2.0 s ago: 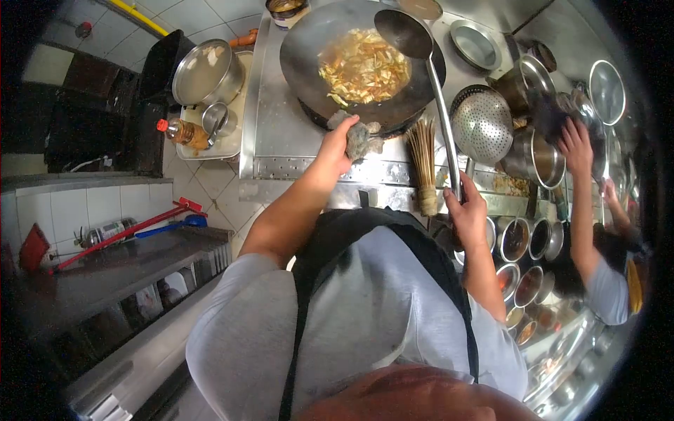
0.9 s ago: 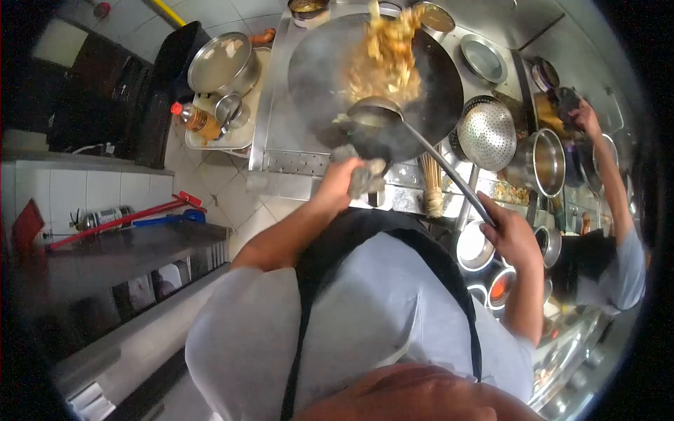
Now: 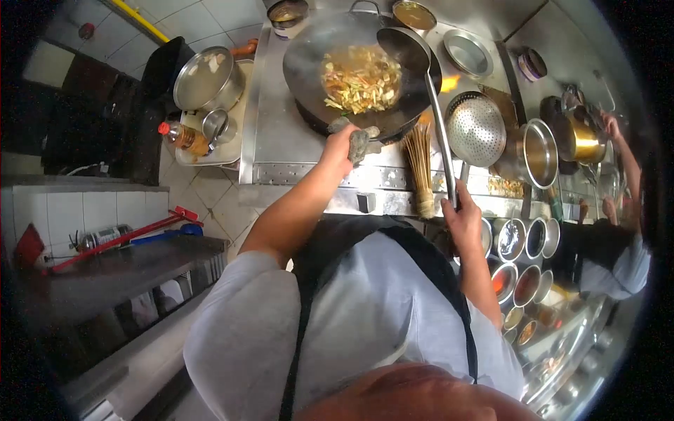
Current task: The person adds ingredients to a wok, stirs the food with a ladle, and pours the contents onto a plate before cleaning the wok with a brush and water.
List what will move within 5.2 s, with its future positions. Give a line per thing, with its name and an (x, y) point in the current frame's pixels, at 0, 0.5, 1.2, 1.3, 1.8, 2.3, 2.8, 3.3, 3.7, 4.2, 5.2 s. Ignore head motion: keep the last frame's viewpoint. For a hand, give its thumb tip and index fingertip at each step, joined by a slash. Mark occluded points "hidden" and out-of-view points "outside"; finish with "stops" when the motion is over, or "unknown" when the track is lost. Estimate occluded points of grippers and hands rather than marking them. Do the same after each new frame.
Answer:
long steel ladle: (435, 103) (416, 136) (409, 143) (404, 135) (411, 123) (391, 114) (410, 86) (408, 90) (404, 97) (402, 90) (395, 116)
grey rag: (359, 141) (361, 150) (355, 154) (359, 152) (357, 140) stops
left hand: (357, 123)/(364, 126) (354, 132)/(364, 134) (348, 141)/(361, 143) (352, 138)/(363, 139) (353, 126)/(360, 129) stops
right hand: (448, 200)/(457, 178) (486, 206)/(474, 170) (475, 218)/(468, 182) (465, 206)/(457, 171) (462, 209)/(462, 180) (440, 174)/(436, 143) (419, 123)/(424, 108) (442, 152)/(442, 126) (447, 166)/(443, 136) (460, 164)/(452, 131) (451, 178)/(443, 147)

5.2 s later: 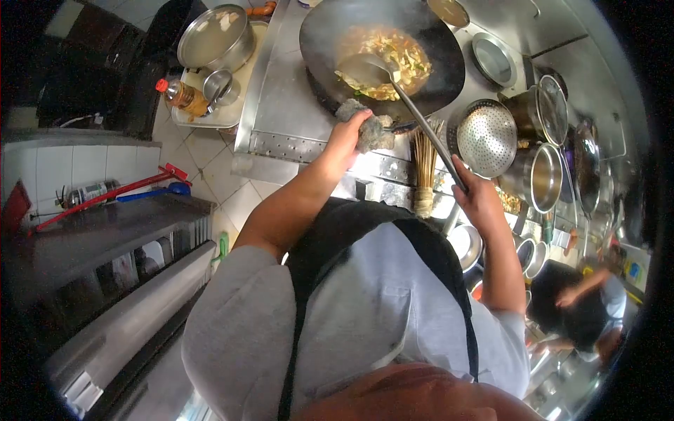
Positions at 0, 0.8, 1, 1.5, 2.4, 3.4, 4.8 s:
large black wok: (382, 58) (383, 59) (384, 59) (384, 58) (384, 61) (376, 81) (385, 55)
long steel ladle: (414, 111) (423, 116) (424, 113) (446, 111) (445, 129) (431, 114) (441, 76)
grey rag: (371, 128) (370, 130) (371, 129) (371, 130) (373, 136) (356, 191) (369, 127)
left hand: (368, 109)/(375, 113) (368, 108)/(375, 113) (368, 109)/(374, 112) (367, 108)/(374, 111) (372, 123)/(379, 126) (357, 168)/(364, 167) (365, 105)/(373, 110)
right hand: (458, 187)/(457, 154) (466, 194)/(466, 160) (464, 194)/(464, 162) (477, 195)/(478, 161) (495, 225)/(494, 187) (456, 209)/(463, 177) (441, 123)/(452, 101)

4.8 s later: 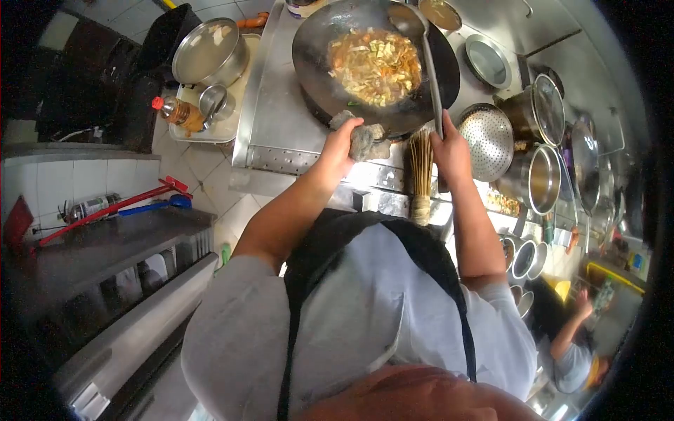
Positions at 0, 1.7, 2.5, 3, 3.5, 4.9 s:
large black wok: (376, 65) (372, 85) (376, 65) (368, 95) (371, 94) (379, 81)
long steel ladle: (433, 84) (436, 130) (444, 129) (427, 113) (430, 118) (434, 135)
grey rag: (363, 139) (354, 162) (366, 140) (356, 195) (358, 195) (374, 152)
left hand: (358, 117)/(366, 122) (352, 147)/(360, 149) (364, 125)/(371, 130) (348, 184)/(356, 183) (352, 178)/(360, 175) (371, 139)/(380, 141)
right hand: (435, 132)/(445, 108) (449, 226)/(459, 213) (495, 220)/(499, 193) (474, 194)/(476, 165) (472, 202)/(474, 174) (491, 201)/(487, 172)

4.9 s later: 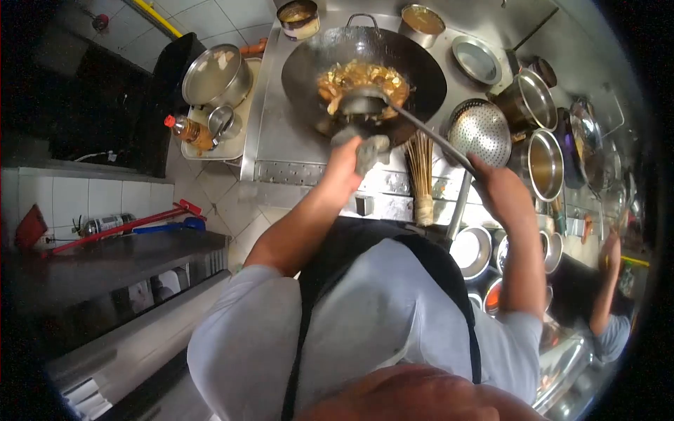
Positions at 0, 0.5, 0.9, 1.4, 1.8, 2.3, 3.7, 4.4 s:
large black wok: (364, 84) (363, 84) (363, 86) (369, 79) (363, 94) (362, 100) (428, 207) (405, 381)
long steel ladle: (419, 125) (414, 127) (434, 116) (438, 120) (410, 117) (412, 117) (375, 315) (309, 414)
grey rag: (368, 151) (361, 152) (357, 165) (366, 144) (361, 185) (361, 197) (304, 220) (333, 345)
left hand: (363, 139)/(372, 140) (357, 137)/(363, 139) (349, 149)/(359, 152) (360, 127)/(366, 131) (357, 171)/(363, 174) (355, 181)/(363, 177) (311, 216)/(313, 218) (328, 351)/(336, 350)
right hand: (485, 181)/(476, 154) (487, 188)/(477, 158) (486, 202)/(489, 177) (497, 188)/(496, 160) (466, 181)/(459, 152) (470, 184)/(461, 157) (333, 351)/(364, 334) (272, 417)/(289, 403)

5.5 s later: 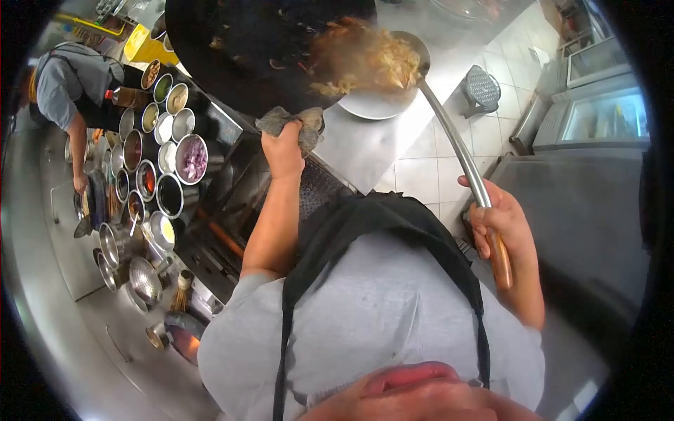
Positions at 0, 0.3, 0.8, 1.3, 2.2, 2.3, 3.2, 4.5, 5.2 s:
large black wok: (270, 42) (266, 41) (255, 49) (262, 50) (263, 58) (267, 55) (265, 50) (263, 66) (243, 88)
long steel ladle: (451, 135) (447, 137) (470, 105) (453, 77) (436, 69) (436, 72) (425, 57) (413, 68) (460, 107)
grey rag: (300, 126) (295, 125) (289, 127) (308, 128) (315, 133) (317, 131) (317, 125) (312, 141) (304, 164)
left hand: (296, 120)/(298, 110) (290, 118)/(286, 109) (281, 119)/(281, 109) (301, 121)/(287, 107) (309, 129)/(296, 117) (313, 124)/(299, 112) (311, 118)/(295, 105) (310, 135)/(293, 124) (296, 159)/(279, 150)
right hand: (481, 213)/(463, 180) (468, 216)/(458, 184) (488, 194)/(486, 155) (497, 149)/(486, 114) (505, 126)/(488, 92) (511, 134)/(494, 101) (479, 120)/(468, 88) (491, 124)/(477, 93) (535, 165)/(522, 140)

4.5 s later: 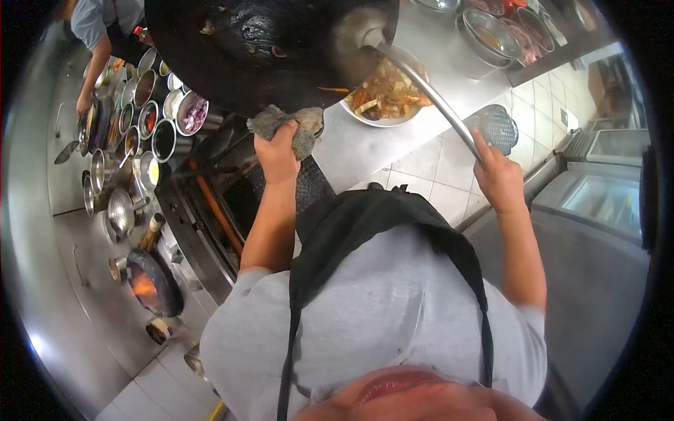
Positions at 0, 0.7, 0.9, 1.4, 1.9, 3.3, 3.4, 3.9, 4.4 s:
large black wok: (270, 44) (242, 60) (233, 72) (208, 101) (171, 132) (131, 277) (133, 276) (139, 270) (131, 273)
long steel ladle: (421, 84) (460, 138) (457, 132) (433, 123) (439, 125) (102, 237) (104, 242) (103, 211) (104, 198)
grey rag: (295, 126) (279, 146) (274, 157) (258, 186) (219, 218) (157, 269) (157, 267) (166, 262) (153, 264)
left hand: (294, 120)/(283, 106) (272, 139)/(260, 126) (265, 150)/(255, 137) (245, 177)/(239, 170) (210, 210)/(205, 201) (152, 276)/(153, 271) (152, 274)/(152, 270) (158, 269)/(164, 259) (148, 271)/(152, 266)
right hand: (485, 165)/(479, 128) (519, 221)/(514, 192) (507, 212)/(502, 182) (467, 199)/(464, 170) (497, 203)/(491, 177) (118, 226)/(112, 223) (113, 233)/(112, 232) (117, 209)/(112, 204) (101, 188)/(102, 189)

